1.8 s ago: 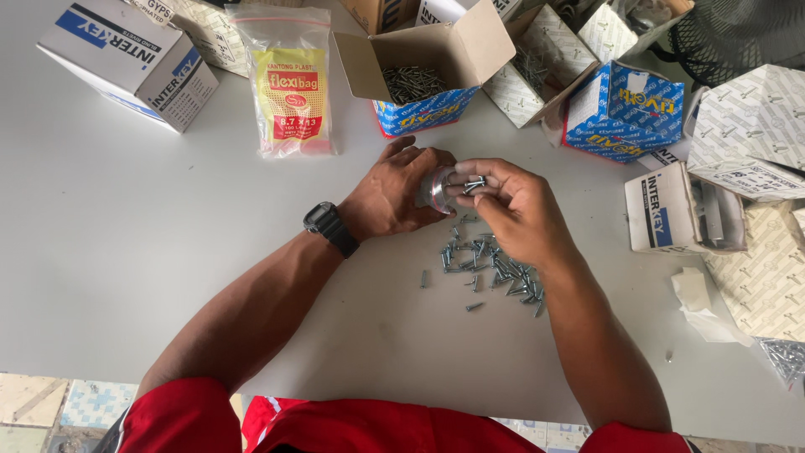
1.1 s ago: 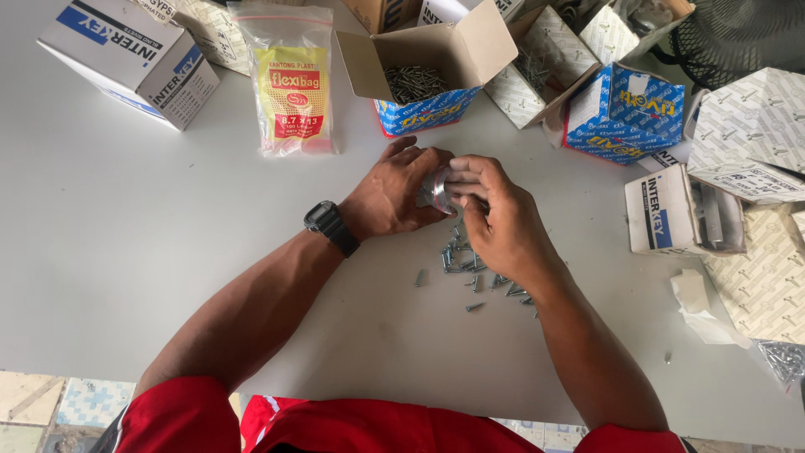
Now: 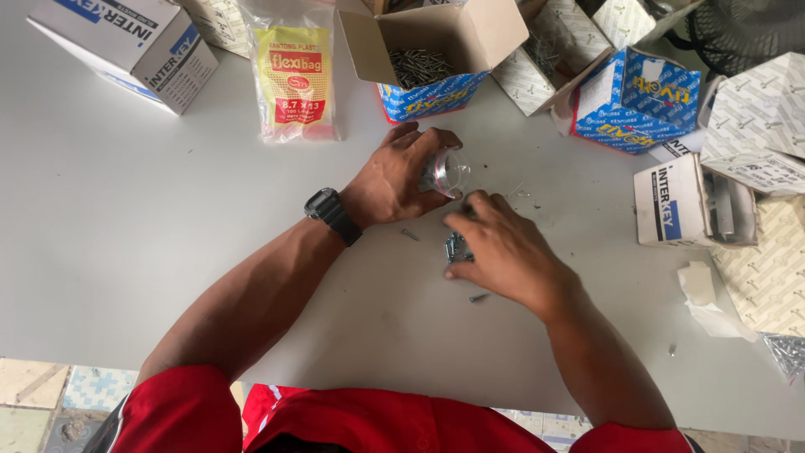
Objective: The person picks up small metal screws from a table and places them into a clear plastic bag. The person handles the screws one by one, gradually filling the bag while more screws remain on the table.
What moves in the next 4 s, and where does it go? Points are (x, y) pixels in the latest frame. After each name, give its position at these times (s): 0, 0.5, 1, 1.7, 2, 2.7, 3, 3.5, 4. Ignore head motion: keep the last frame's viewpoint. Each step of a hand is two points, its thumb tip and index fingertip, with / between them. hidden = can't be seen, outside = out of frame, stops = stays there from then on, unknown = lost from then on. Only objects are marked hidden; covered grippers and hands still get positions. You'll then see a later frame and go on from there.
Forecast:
small clear zip bag: (444, 174) (432, 144) (443, 177) (431, 151) (436, 160) (441, 165) stops
left hand: (454, 193)/(452, 149) (448, 175)/(437, 125) (456, 201)/(458, 156) (450, 176)/(441, 134) (450, 187)/(444, 142) (450, 189)/(447, 147) (450, 189)/(448, 147) stops
right hand: (448, 271)/(450, 226) (468, 224)/(459, 224) (476, 170)/(465, 158) (428, 227)/(420, 222) (455, 210)/(455, 201) (434, 233)/(431, 221) (456, 218)/(455, 216) (461, 229)/(460, 221) (480, 159)/(470, 158)

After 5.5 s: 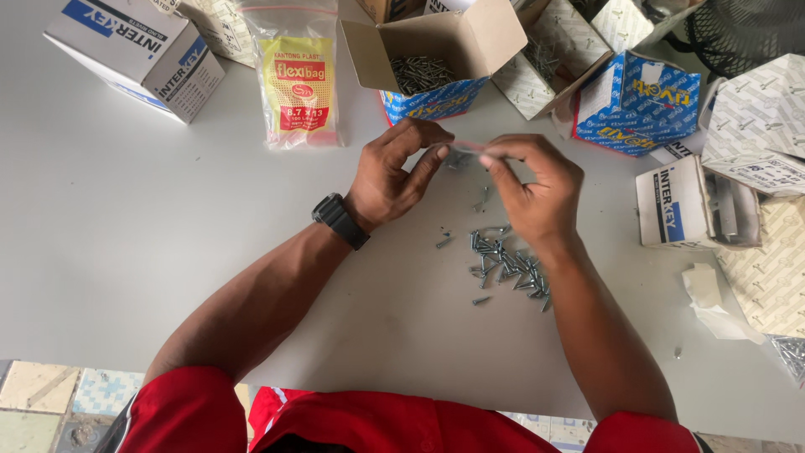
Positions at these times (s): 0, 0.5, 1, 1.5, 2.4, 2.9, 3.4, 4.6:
small clear zip bag: (462, 156) (463, 172) (458, 174) (455, 178) (456, 190) (460, 192) (483, 90) hidden
flexibag pack of plastic bags: (299, 78) (299, 78) (299, 78) (299, 78) (299, 78) (299, 78) (299, 78) (291, 25)
left hand: (447, 146)/(450, 145) (451, 165)/(451, 157) (445, 160)/(448, 151) (441, 156)/(444, 148) (446, 182)/(438, 178) (447, 185)/(441, 182) (419, 120)/(443, 104) (329, 74)/outside
right hand: (486, 150)/(488, 150) (479, 170)/(478, 158) (479, 165)/(478, 153) (471, 159)/(472, 156) (452, 206)/(456, 179) (454, 206)/(459, 180) (504, 86)/(489, 90) (502, 143)/(500, 126)

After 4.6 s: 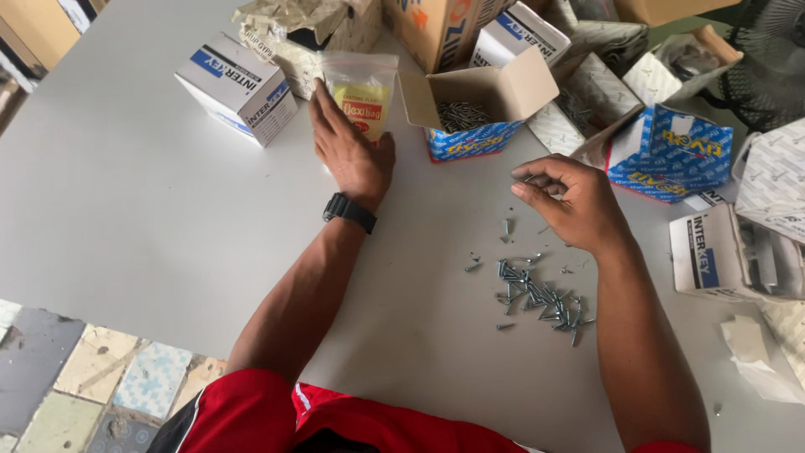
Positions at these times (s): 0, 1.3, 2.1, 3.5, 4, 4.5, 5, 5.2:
flexibag pack of plastic bags: (358, 103) (461, 180) (470, 190) (475, 195) (473, 195) (463, 191) (371, 196) (351, 190)
small clear zip bag: hidden hidden hidden hidden (492, 195) (559, 167) (548, 192) (525, 207)
left hand: (383, 138)/(315, 80) (453, 222)/(460, 156) (445, 214)/(454, 154) (452, 220)/(456, 165) (451, 223)/(451, 169) (438, 216)/(432, 177) (345, 167)/(352, 130) (483, 202)/(477, 180)
right hand: (519, 188)/(518, 175) (504, 198)/(505, 174) (517, 208)/(493, 197) (513, 198)/(510, 194) (504, 203)/(502, 198) (581, 161)/(584, 162) (561, 196)/(567, 176) (546, 197)/(551, 179)

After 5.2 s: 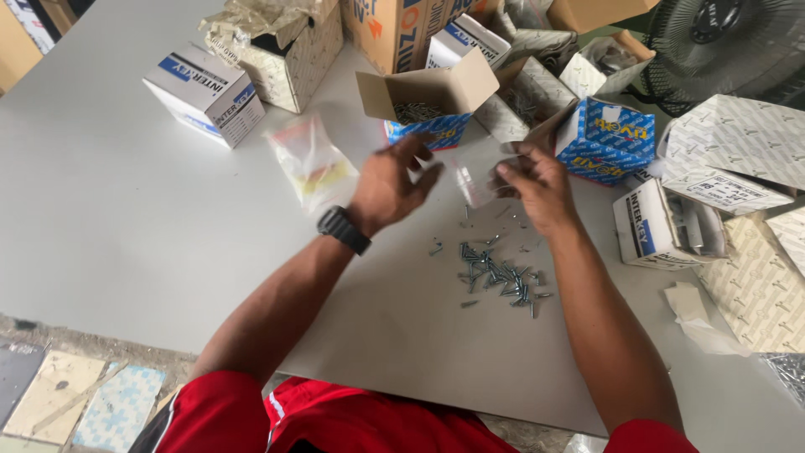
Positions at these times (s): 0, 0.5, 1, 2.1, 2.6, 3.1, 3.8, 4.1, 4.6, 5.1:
small clear zip bag: (482, 179) (451, 169) (462, 172) (456, 185) (449, 190) (448, 200) (455, 174) (459, 175) (444, 156) (455, 189)
left hand: (441, 171)/(434, 150) (445, 172)/(441, 173) (454, 178)/(445, 143) (455, 203)/(460, 148) (464, 207)/(463, 160) (458, 209)/(465, 166) (453, 181)/(450, 178) (443, 174)/(439, 180) (447, 178)/(441, 185) (458, 210)/(466, 151)
right hand: (500, 168)/(505, 151) (449, 193)/(458, 165) (478, 175)/(475, 172) (465, 185)/(468, 183) (464, 181)/(460, 186) (462, 200)/(461, 200) (462, 180)/(462, 182) (485, 168)/(484, 170) (474, 172)/(459, 159) (450, 194)/(450, 178)

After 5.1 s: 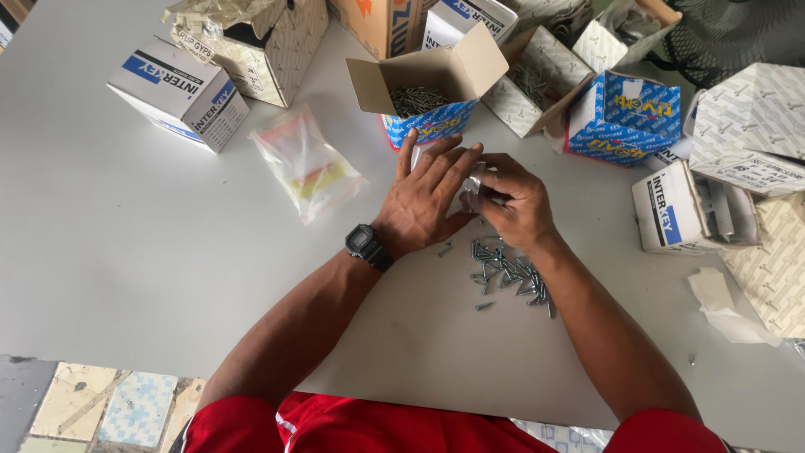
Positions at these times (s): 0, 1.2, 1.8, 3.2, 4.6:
small clear zip bag: (468, 186) (454, 180) (449, 186) (449, 196) (446, 193)
handful of small metal screws: hidden (533, 196) hidden (524, 213) (493, 208)
left hand: (472, 208)/(481, 147) (464, 196)/(456, 146) (458, 211)/(455, 154) (465, 220)/(465, 170) (459, 213)/(456, 170)
right hand: (463, 191)/(462, 174) (526, 210)/(522, 193) (483, 212)/(478, 204) (512, 235)/(514, 229) (478, 219)/(468, 209)

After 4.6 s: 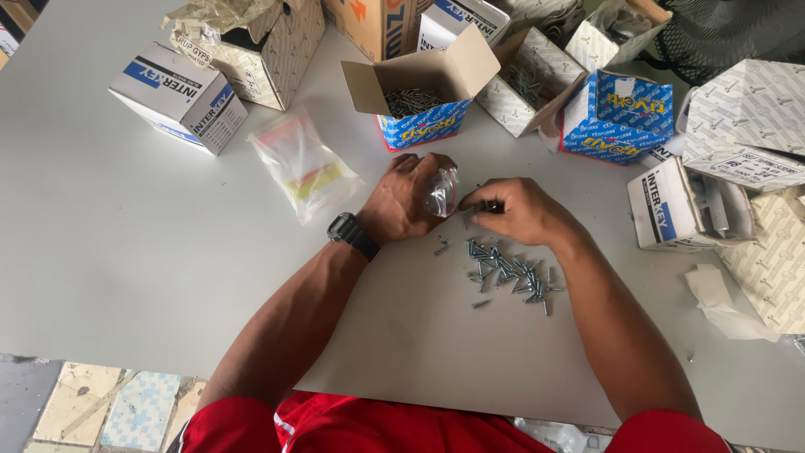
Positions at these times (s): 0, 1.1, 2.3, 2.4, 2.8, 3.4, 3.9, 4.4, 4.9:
handful of small metal screws: (488, 206) hidden (508, 190) (502, 192) (479, 195) (468, 195) hidden hidden hidden
left hand: (454, 211)/(451, 169) (454, 198)/(440, 152) (465, 210)/(447, 152) (465, 213)/(448, 156) (465, 220)/(458, 171) (462, 218)/(458, 175) (461, 218)/(454, 169) stops
right hand: (473, 218)/(463, 208) (442, 254)/(437, 249) (514, 180)/(500, 186) (505, 176)/(489, 185) (489, 202)/(474, 163) (474, 201)/(466, 167) (487, 230)/(482, 220) (485, 237)/(484, 243) (483, 253)/(477, 246)

